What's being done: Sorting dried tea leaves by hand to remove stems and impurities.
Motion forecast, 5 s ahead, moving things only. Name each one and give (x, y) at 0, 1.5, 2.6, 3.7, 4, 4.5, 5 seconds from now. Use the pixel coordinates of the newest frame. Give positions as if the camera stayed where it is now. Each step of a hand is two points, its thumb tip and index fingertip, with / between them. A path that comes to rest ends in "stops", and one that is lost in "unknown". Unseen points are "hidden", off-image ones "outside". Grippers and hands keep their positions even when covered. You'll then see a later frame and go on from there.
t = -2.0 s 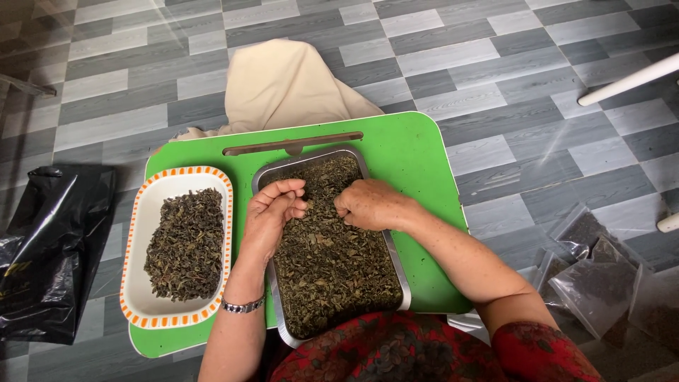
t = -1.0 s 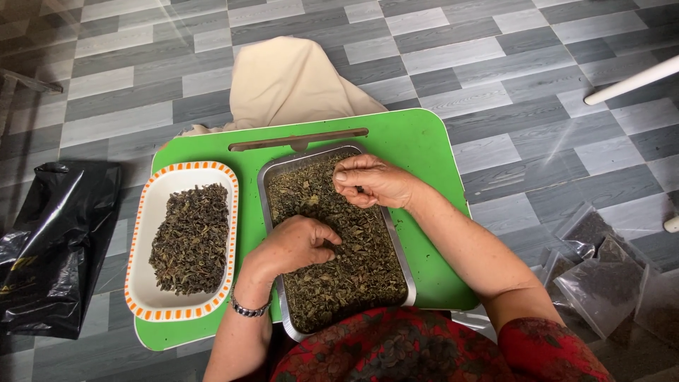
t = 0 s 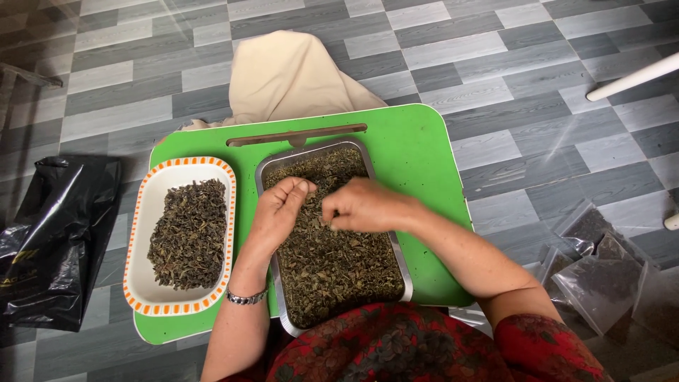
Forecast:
left hand: (303, 185)/(317, 189) (299, 179)/(308, 172) (305, 212)/(311, 200) (310, 206)/(309, 201) (315, 197)/(314, 198) (289, 188)/(302, 189) (283, 187)/(294, 183)
right hand: (332, 224)/(323, 225) (338, 201)/(333, 203) (336, 201)/(340, 205) (336, 199)/(335, 204) (335, 198)/(334, 203) (334, 191)/(330, 194) (327, 199)/(321, 201)

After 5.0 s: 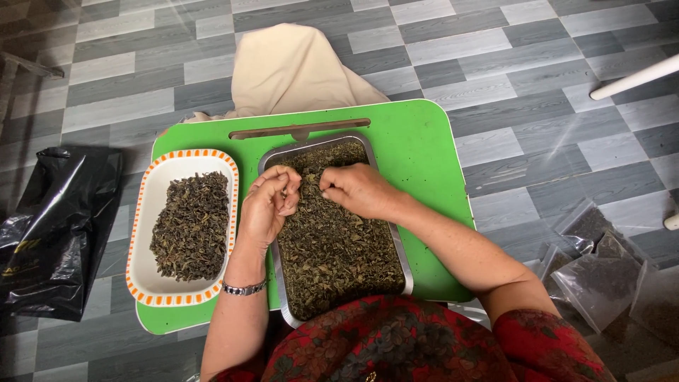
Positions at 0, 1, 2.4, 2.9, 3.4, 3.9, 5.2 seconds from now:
left hand: (285, 180)/(297, 176) (321, 197)/(325, 187) (321, 192)/(325, 191) (307, 186)/(314, 184) (295, 186)/(301, 180) (293, 183)/(298, 175) (270, 165)/(293, 158)
right hand: (329, 192)/(323, 194) (338, 152)/(341, 162) (340, 186)/(343, 190) (345, 181)/(344, 184) (339, 181)/(337, 185) (333, 174)/(332, 183) (336, 204)/(322, 199)

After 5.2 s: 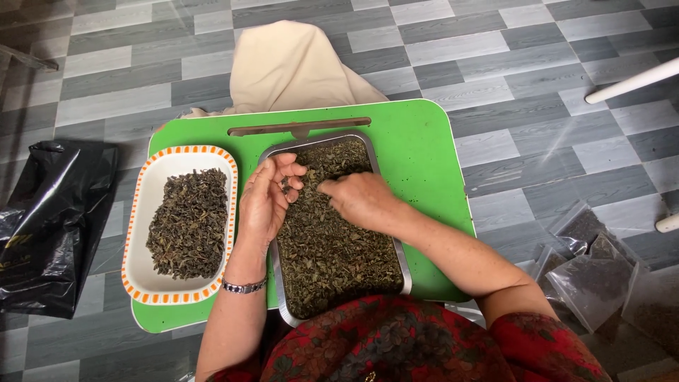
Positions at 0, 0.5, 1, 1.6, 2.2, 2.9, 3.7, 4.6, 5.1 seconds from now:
left hand: (268, 161)/(291, 155) (265, 154)/(287, 148) (268, 154)/(288, 150) (271, 159)/(292, 154) (287, 164)/(302, 162) (308, 211)/(312, 200) (307, 194)/(309, 190) (302, 178)/(305, 190) (294, 174)/(303, 178)
right hand: (334, 202)/(319, 197) (301, 240)/(288, 238) (305, 224)/(299, 226) (320, 178)/(314, 191) (333, 162)/(336, 178) (331, 168)/(328, 186) (338, 182)/(328, 188) (328, 227)/(325, 222) (325, 190)/(323, 195)

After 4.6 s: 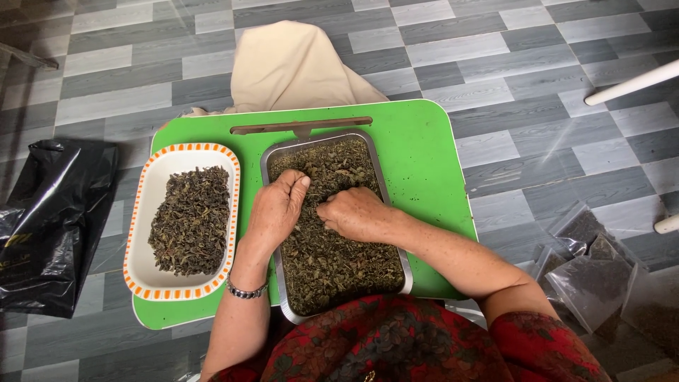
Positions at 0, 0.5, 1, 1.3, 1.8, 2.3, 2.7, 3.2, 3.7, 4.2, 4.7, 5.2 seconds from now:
left hand: (303, 178)/(306, 190) (295, 174)/(304, 178) (289, 181)/(299, 173) (304, 181)/(312, 186) (296, 174)/(307, 173) (216, 185)/(227, 179) (215, 188)/(218, 177) (309, 160)/(299, 143) (305, 156)/(290, 144) (306, 157)/(291, 146) (313, 162)/(306, 153) (339, 199)/(335, 186)
right hand: (329, 227)/(325, 223) (326, 191)/(324, 195) (329, 169)/(323, 179) (276, 132)/(272, 151) (131, 161)/(140, 160) (332, 202)/(333, 208) (360, 281)/(347, 281) (339, 249)/(322, 250) (375, 151)/(374, 144) (373, 155)/(374, 143) stops

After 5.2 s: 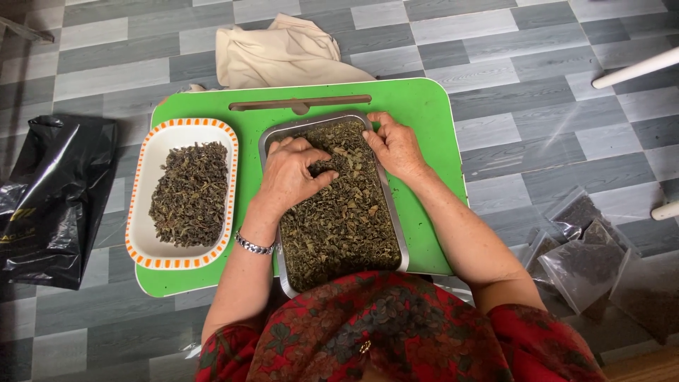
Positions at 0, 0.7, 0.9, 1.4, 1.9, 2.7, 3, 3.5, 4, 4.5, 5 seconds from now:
left hand: (332, 174)/(328, 160) (322, 156)/(325, 153) (314, 149)/(321, 152) (296, 138)/(305, 136) (288, 141)/(296, 134) (320, 187)/(327, 185) (332, 190)/(344, 184) (332, 186)/(336, 188) (307, 144)/(308, 144) (295, 145)/(294, 134) (294, 146)/(296, 131)
right hand: (366, 134)/(366, 119) (370, 134)/(373, 117) (372, 134)/(370, 125) (344, 153)/(339, 149) (331, 225)/(310, 211) (342, 168)/(341, 171) (342, 170)/(341, 170) (346, 167)/(345, 169) (343, 192)/(336, 192) (332, 203)/(319, 199) (327, 196)/(316, 190)

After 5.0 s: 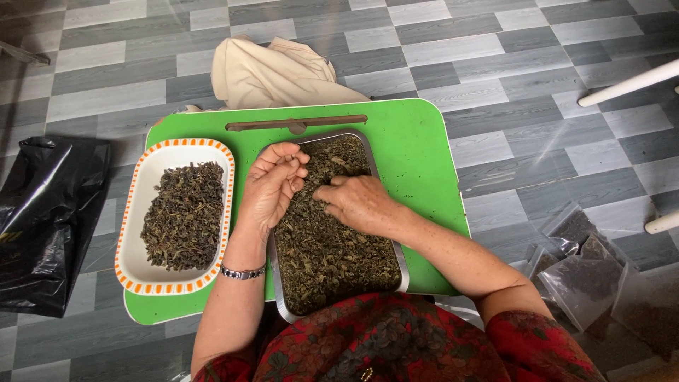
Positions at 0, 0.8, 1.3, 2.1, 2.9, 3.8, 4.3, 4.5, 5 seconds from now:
left hand: (296, 164)/(298, 150) (306, 171)/(310, 164) (332, 220)/(341, 220) (314, 198)/(320, 192) (333, 208)/(339, 208) (313, 192)/(317, 183) (312, 191)/(313, 178) (311, 187)/(310, 175) (339, 198)/(342, 188)
right hand: (329, 213)/(317, 207) (336, 194)/(328, 195) (345, 186)/(336, 181) (353, 202)/(353, 208) (348, 190)/(350, 196) (349, 180)/(343, 183) (362, 200)/(359, 200) (358, 215)/(353, 206) (354, 181)/(353, 185)

